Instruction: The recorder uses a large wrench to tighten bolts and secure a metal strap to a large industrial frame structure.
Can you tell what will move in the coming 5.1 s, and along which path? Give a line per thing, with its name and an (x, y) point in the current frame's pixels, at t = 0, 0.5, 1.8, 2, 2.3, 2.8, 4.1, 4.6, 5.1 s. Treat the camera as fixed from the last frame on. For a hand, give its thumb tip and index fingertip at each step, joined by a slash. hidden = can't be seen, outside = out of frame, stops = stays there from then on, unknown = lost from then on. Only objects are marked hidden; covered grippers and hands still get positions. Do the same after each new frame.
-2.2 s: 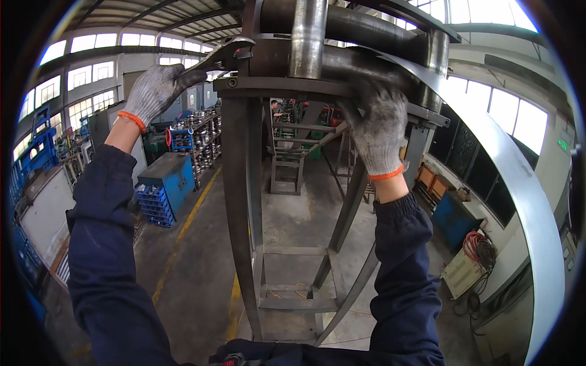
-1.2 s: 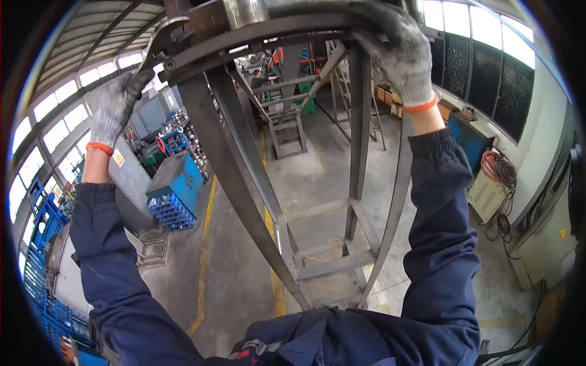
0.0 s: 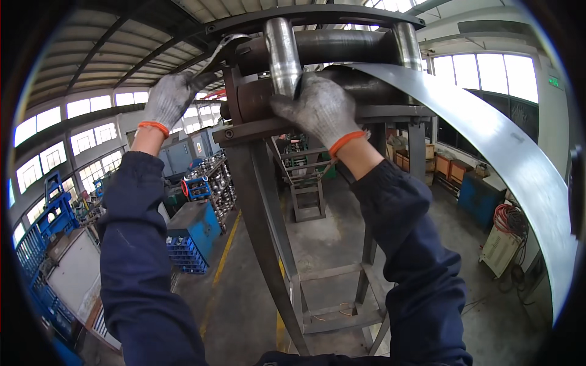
large adjustable wrench: (209, 66) (222, 60) (284, 197) (229, 148) (220, 103) (222, 108) (360, 161) (367, 143) (374, 124)
long shiny metal strap: (513, 151) (513, 151) (541, 168) (535, 174) (536, 165) (449, 140) hidden hidden (377, 68)
left hand: (215, 79)/(198, 82) (220, 74)/(200, 78) (276, 207)/(265, 194) (225, 161)/(222, 149) (224, 119)/(218, 115) (233, 118)/(228, 127) (345, 170)/(338, 162) (362, 141)/(359, 131) (369, 137)/(353, 118)
right hand: (274, 102)/(309, 94) (275, 100)/(307, 89) (441, 99)/(445, 71) (446, 94)/(446, 63) (421, 80)/(417, 64) (375, 75)/(368, 61) (421, 78)/(427, 73) (421, 87)/(417, 69) (407, 96)/(404, 81)

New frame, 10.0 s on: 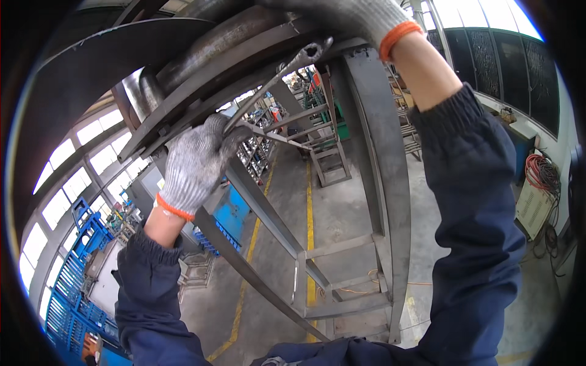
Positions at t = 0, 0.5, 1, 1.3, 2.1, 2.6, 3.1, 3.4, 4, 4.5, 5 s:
large adjustable wrench: (261, 92) (264, 86) (264, 91) (262, 87) (313, 105) (239, 80) (241, 78) (240, 76) (260, 85) (301, 89) (253, 84)
left hand: (239, 137)/(225, 127) (234, 140)/(225, 126) (242, 134)/(228, 123) (231, 134)/(223, 122) (310, 129)/(302, 118) (219, 120)/(208, 117) (226, 114)/(209, 105) (229, 107)/(213, 100) (266, 106)/(253, 105) (300, 107)/(293, 102) (242, 110)/(221, 109)
right hand: (266, 4)/outside outside outside outside/(333, 7) outside/(336, 2) outside/(340, 8) outside/(336, 6) outside/(329, 3) outside/(337, 8) outside/(331, 1) (300, 64)/(284, 73)

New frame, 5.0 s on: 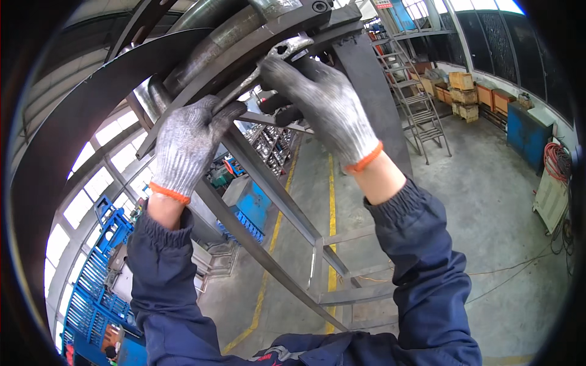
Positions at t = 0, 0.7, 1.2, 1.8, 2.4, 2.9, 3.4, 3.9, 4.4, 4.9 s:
large adjustable wrench: (243, 87) (266, 56) (262, 57) (265, 55) (261, 61) (236, 86) (232, 91) (257, 94) (279, 96) (243, 115)
left hand: (236, 110)/(220, 110) (270, 76)/(257, 68) (273, 77)/(257, 68) (275, 77)/(247, 71) (265, 82)/(248, 67) (209, 137)/(194, 135) (206, 143)/(199, 136) (254, 125)/(249, 121) (285, 125)/(279, 125) (236, 157)/(231, 150)
right hand: (273, 66)/(268, 74) (281, 59)/(267, 58) (281, 58)/(262, 53) (274, 79)/(267, 40) (273, 60)/(272, 55) (269, 53)/(268, 59) (260, 63)/(264, 57) (261, 78)/(289, 56) (281, 72)/(307, 53) (261, 84)/(278, 77)

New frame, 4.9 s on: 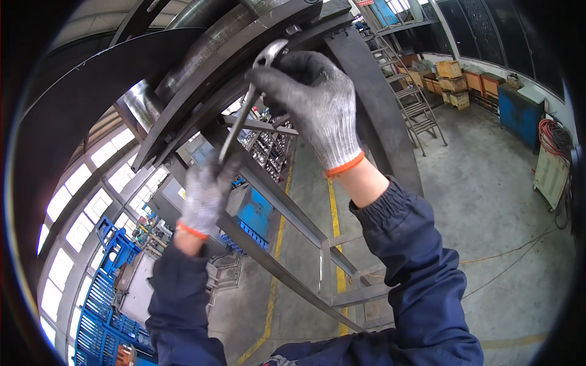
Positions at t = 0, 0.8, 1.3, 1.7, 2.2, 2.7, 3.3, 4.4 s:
large adjustable wrench: (243, 112) (219, 75) (264, 91) (216, 88) (220, 45) (283, 83) (268, 132) (142, 164)
left hand: (238, 157)/(232, 150) (185, 132)/(173, 130) (262, 127)/(250, 126) (190, 141)/(182, 131) (152, 96)/(128, 89) (289, 112)/(282, 114) (291, 142)/(286, 136) (150, 177)/(140, 170)
right hand: (260, 75)/(277, 69) (280, 35)/(270, 45) (271, 65)/(293, 62) (270, 43)/(277, 56) (301, 17)/(275, 27) (304, 57)/(319, 47) (287, 94)/(297, 82) (256, 13)/outside

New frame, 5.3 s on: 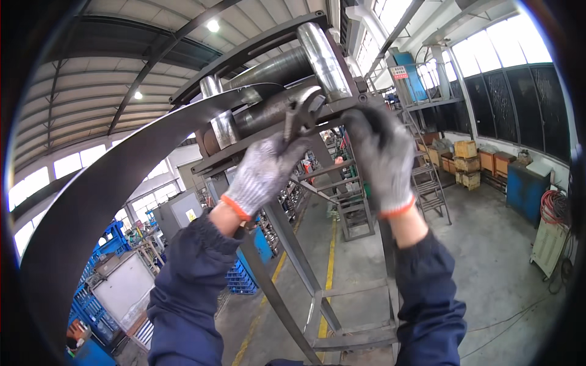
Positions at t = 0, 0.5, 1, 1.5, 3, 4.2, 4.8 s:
large adjustable wrench: (291, 135) (345, 109) (426, 57) outside outside outside outside
left hand: (308, 150)/(300, 144) (334, 153)/(324, 117) (274, 145)/(266, 126) (273, 146)/(267, 128) (277, 152)/(269, 133) stops
right hand: (344, 114)/(355, 105) (342, 90)/(343, 99) (393, 19)/(397, 32) (340, 2)/outside outside (325, 8)/(329, 6) (325, 4)/(326, 3)

